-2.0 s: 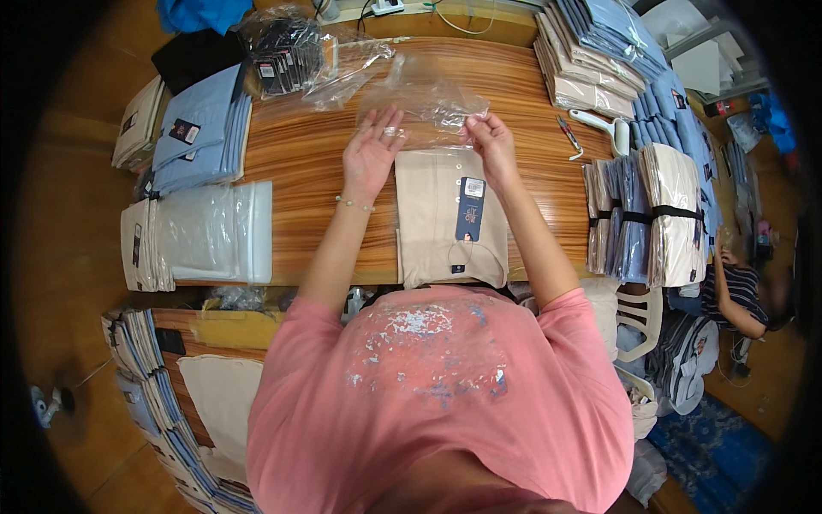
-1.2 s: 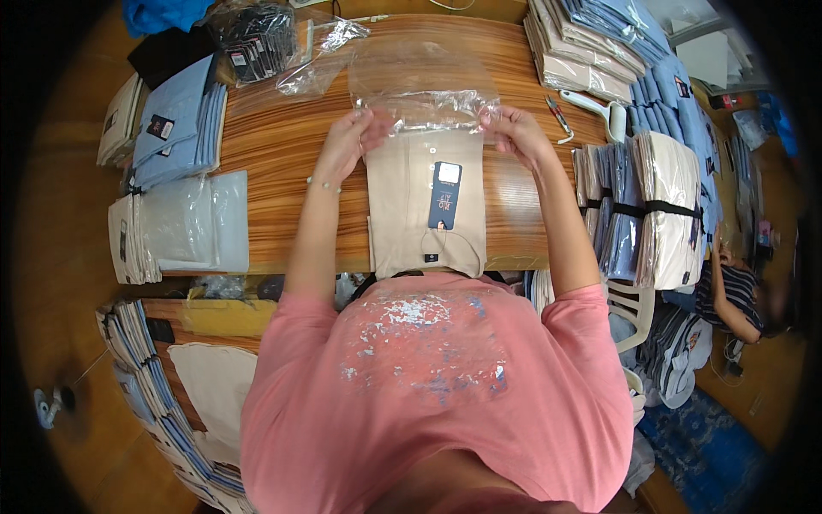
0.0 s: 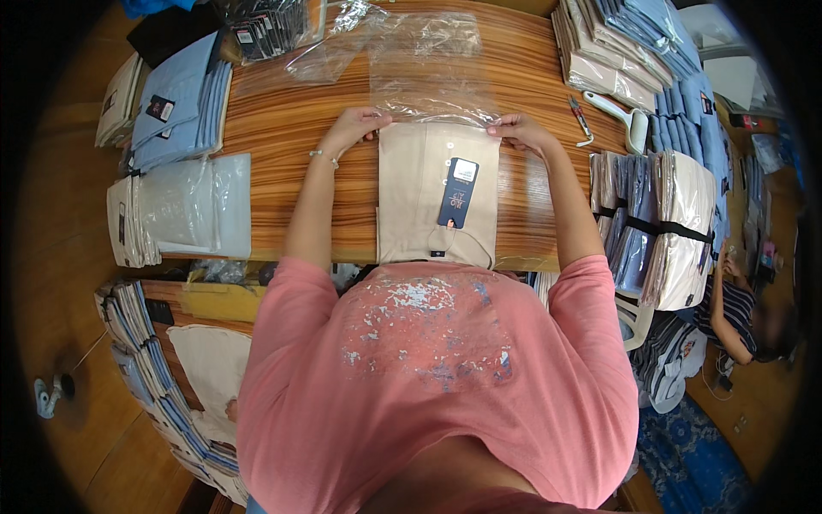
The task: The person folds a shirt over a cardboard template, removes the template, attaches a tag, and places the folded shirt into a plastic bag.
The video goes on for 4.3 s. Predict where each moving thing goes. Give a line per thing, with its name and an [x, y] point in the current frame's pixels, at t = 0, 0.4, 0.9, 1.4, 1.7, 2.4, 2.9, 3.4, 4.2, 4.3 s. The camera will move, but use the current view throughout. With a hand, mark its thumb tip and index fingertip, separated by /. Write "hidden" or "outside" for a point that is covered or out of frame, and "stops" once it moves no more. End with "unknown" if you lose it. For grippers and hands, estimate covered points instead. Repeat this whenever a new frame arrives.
clear plastic bag: [430, 71] [438, 77] [447, 81] [455, 82] [453, 75] [441, 117] [430, 153] [428, 179] [422, 154] [421, 156]
folded beige shirt with tag: [438, 193] [438, 193] [438, 193] [438, 193] [438, 193] [438, 193] [438, 193] [438, 193] [438, 193] [421, 147]
left hand: [388, 128]/[388, 119] [393, 133]/[394, 121] [399, 136]/[398, 124] [403, 130]/[400, 120] [405, 127]/[403, 117] [385, 171]/[387, 166] [378, 213]/[377, 207] [384, 242]/[385, 241] [424, 244]/[416, 186] [428, 244]/[424, 187]
right hand: [485, 130]/[488, 131] [494, 138]/[492, 136] [497, 150]/[501, 153] [500, 156]/[502, 143] [511, 138]/[511, 127] [493, 191]/[496, 181] [488, 221]/[488, 213] [484, 245]/[482, 237] [475, 211]/[470, 207] [471, 212]/[467, 208]

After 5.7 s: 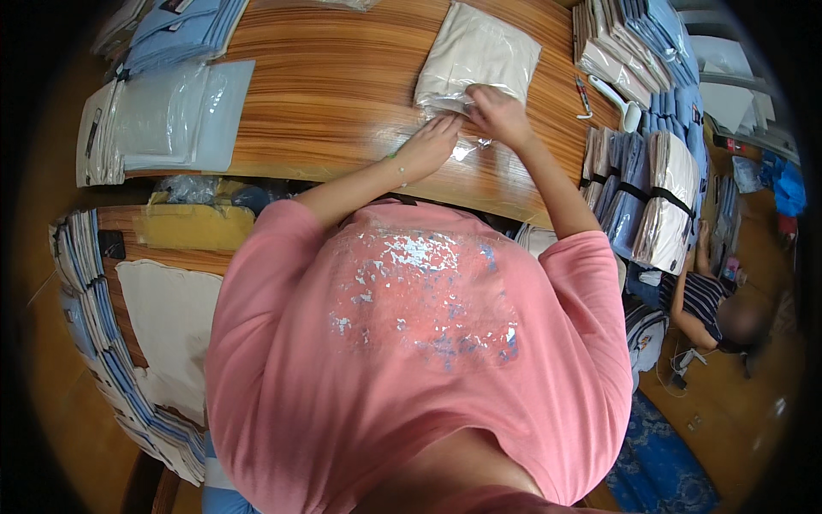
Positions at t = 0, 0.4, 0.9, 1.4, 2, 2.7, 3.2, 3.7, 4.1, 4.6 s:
clear plastic bag: [478, 67] [473, 65] [472, 76] [468, 76] [468, 76] [467, 77] [467, 79] [458, 95] [457, 96] [459, 80]
folded beige shirt with tag: [478, 60] [472, 59] [477, 69] [471, 70] [471, 70] [472, 69] [473, 71] [462, 83] stops
left hand: [449, 144]/[456, 130] [444, 150]/[457, 132] [490, 110]/[509, 99] [473, 131]/[496, 113] [475, 128]/[498, 110] [474, 130]/[499, 121] [473, 133]/[499, 119] [393, 153]/[405, 148] [406, 157]/[404, 149] [396, 95]/[397, 105]
right hand: [471, 113]/[466, 95] [468, 112]/[462, 92] [422, 148]/[425, 135] [422, 162]/[422, 157] [416, 159]/[418, 147] [489, 172]/[489, 166] [477, 199]/[481, 193] [509, 168]/[505, 157] [505, 168]/[503, 160] [510, 114]/[504, 117]

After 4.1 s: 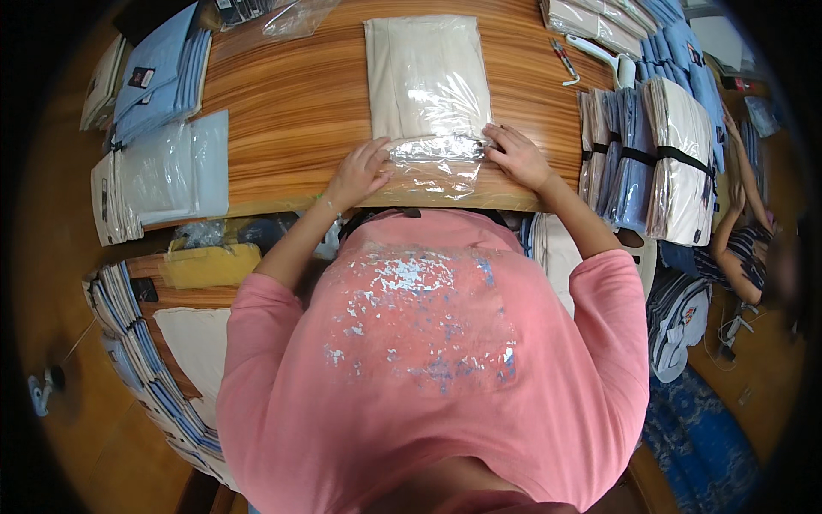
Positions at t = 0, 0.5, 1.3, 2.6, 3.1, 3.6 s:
clear plastic bag: [429, 93] [428, 76] [435, 69] stops
left hand: [389, 167]/[386, 159] [364, 108]/[370, 117] [377, 72]/[378, 76] [377, 72]/[376, 74] [386, 77]/[383, 74] [384, 90]/[375, 66]
right hand: [496, 157]/[492, 150] [490, 98]/[486, 103] [492, 94]/[486, 87] [493, 84]/[494, 88] [484, 83]/[486, 81] [481, 105]/[489, 83]

